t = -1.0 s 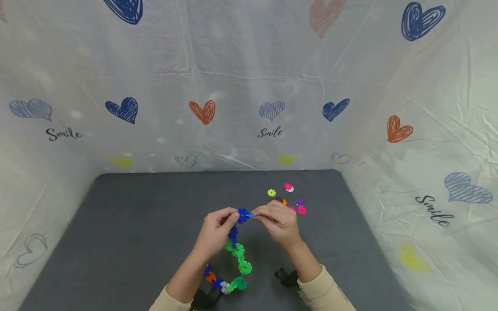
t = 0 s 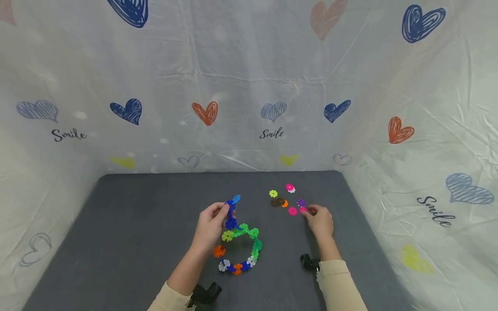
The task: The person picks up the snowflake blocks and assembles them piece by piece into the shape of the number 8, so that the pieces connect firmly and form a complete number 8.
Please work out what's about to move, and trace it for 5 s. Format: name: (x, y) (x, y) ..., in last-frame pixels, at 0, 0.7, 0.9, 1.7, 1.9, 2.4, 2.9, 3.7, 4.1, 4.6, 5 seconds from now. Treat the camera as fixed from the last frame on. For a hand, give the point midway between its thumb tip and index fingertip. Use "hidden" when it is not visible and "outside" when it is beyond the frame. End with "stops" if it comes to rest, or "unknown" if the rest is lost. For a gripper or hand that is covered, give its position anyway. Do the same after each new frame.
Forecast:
multicolored snowflake block chain: (239, 240) (235, 237) (235, 235) (237, 234) (238, 234) (243, 238) (239, 233) (235, 231) (235, 231) (233, 231) (231, 233)
light blue snowflake block: (236, 199) (236, 202) (241, 204) (248, 210) (248, 210) (245, 206) (232, 201) stops
pink snowflake block: (303, 211) (293, 202) (276, 203) (261, 208) (261, 208) (253, 201) (238, 193) (236, 193) (233, 192) stops
pink snowflake block: (293, 211) (293, 211) hidden hidden hidden hidden (292, 210) (286, 210) (260, 208) (250, 219) (247, 224)
left hand: (228, 207) (228, 206) (232, 208) (238, 212) (240, 213) (235, 203) (224, 194) (226, 195) stops
right hand: (304, 210) (292, 203) (278, 204) (261, 211) (260, 211) (269, 200) (291, 209) (282, 213) (256, 212) (247, 220) (228, 220)

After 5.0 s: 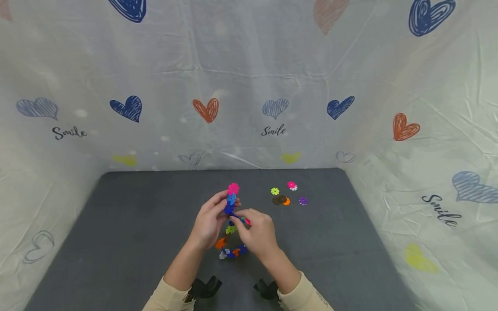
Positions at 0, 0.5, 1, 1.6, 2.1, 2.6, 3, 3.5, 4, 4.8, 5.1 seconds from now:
multicolored snowflake block chain: (233, 232) (235, 233) (233, 233) (243, 233) (236, 239) (240, 239) (238, 237) (241, 237) (238, 233) stops
pink snowflake block: (233, 189) (234, 188) (238, 190) (240, 191) (243, 195) (243, 197) (246, 197) (241, 197) (232, 191) (233, 192) (238, 195)
pink snowflake block: (248, 222) (249, 223) (247, 226) (262, 203) (251, 196) (251, 198) (254, 197) (250, 197) (241, 189) (243, 191) (247, 195)
pink snowflake block: (292, 185) (292, 185) (292, 185) (292, 185) (292, 185) (292, 185) (292, 185) (292, 185) (291, 185) (286, 182) (266, 190)
left hand: (227, 195) (229, 194) (234, 192) (235, 191) (239, 193) (241, 195) (242, 194) (237, 196) (228, 190) (229, 191) (234, 194)
right hand: (230, 218) (233, 218) (234, 219) (255, 202) (253, 198) (252, 200) (253, 199) (255, 199) (290, 181) (282, 183) (266, 189)

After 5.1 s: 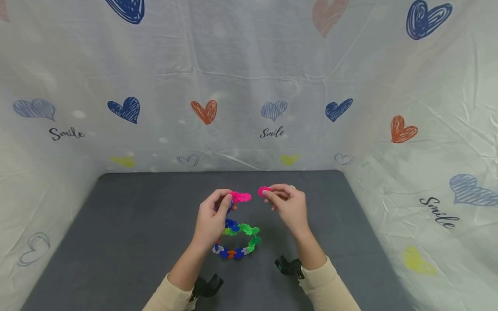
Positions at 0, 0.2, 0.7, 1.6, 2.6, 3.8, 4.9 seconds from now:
multicolored snowflake block chain: (237, 234) (236, 233) (236, 234) (240, 243) (240, 243) (233, 240) (265, 245)
light blue snowflake block: hidden hidden hidden hidden hidden (229, 198) (228, 244)
pink snowflake block: (236, 197) (236, 198) (237, 200) (238, 200) (240, 200) (230, 189) (226, 235)
pink snowflake block: (245, 197) (246, 198) (245, 200) (247, 201) (249, 201) (237, 184) (230, 231)
pink snowflake block: (264, 192) (258, 198) (257, 199) (259, 199) (259, 200) (245, 180) (234, 226)
left hand: (232, 196) (232, 197) (233, 198) (236, 199) (238, 199) (228, 195) (222, 236)
right hand: (264, 191) (258, 198) (257, 201) (257, 199) (257, 201) (227, 221) (283, 215)

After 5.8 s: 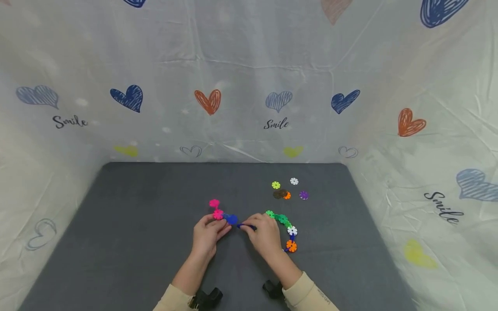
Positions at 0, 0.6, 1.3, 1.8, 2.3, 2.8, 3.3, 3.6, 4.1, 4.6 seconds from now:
multicolored snowflake block chain: (279, 228) (285, 227) (286, 228) (286, 227) (288, 226) (283, 223) (281, 219) (282, 219) (281, 219) (263, 227)
pink snowflake block: (218, 214) (220, 219) (222, 225) (216, 215) (220, 212) stops
pink snowflake block: (216, 209) (216, 215) (215, 223) (211, 212) (217, 205) (220, 209) (221, 205) (221, 207) (227, 207) (223, 208)
pink snowflake block: (214, 204) (212, 214) (208, 226) (206, 212) (213, 199) (217, 202) (219, 198) (219, 200) (228, 201) (223, 201)
left hand: (220, 217) (232, 222) (235, 230) (230, 214) (231, 220) (233, 225) stops
right hand: (239, 226) (246, 228) (246, 228) (246, 229) (247, 224) (244, 223) (243, 224) (244, 221) (241, 227) (258, 212)

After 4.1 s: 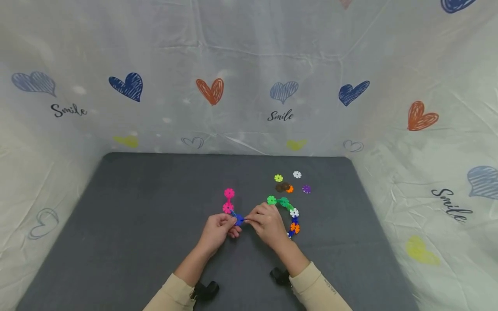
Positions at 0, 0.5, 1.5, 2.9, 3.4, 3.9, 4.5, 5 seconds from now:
multicolored snowflake block chain: (283, 213) (265, 220) stops
light blue snowflake block: (233, 213) (230, 212) (232, 224) stops
pink snowflake block: (228, 208) (224, 207) (226, 220) stops
pink snowflake block: (229, 200) (224, 200) (227, 213) stops
pink snowflake block: (230, 194) (224, 194) (225, 201) (229, 205) stops
purple snowflake block: (307, 188) (307, 188) (307, 188) (236, 198) (234, 200) stops
left hand: (236, 221) (232, 219) (214, 207) (224, 206) (224, 206) (222, 207) (220, 206) (226, 201)
right hand: (243, 220) (261, 205) (307, 189) (236, 199) (232, 200) (242, 191) (299, 188) (299, 193)

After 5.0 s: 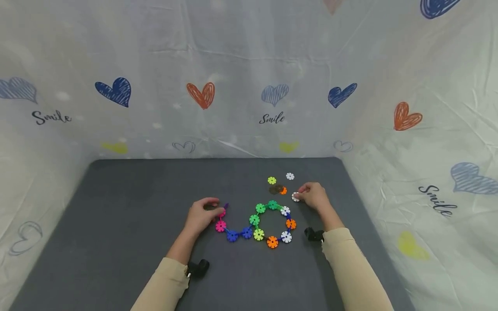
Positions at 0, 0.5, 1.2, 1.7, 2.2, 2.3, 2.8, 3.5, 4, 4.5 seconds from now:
white snowflake block: (296, 197) (237, 200) (232, 200) stops
white snowflake block: (290, 176) (290, 176) (290, 176) (290, 176) (290, 176) (290, 176) (290, 176) (290, 176) (290, 176) (258, 183)
right hand: (293, 195) (236, 199) (230, 198) (231, 198) (230, 197) (230, 197) (230, 198) (279, 172) (290, 176) (258, 185)

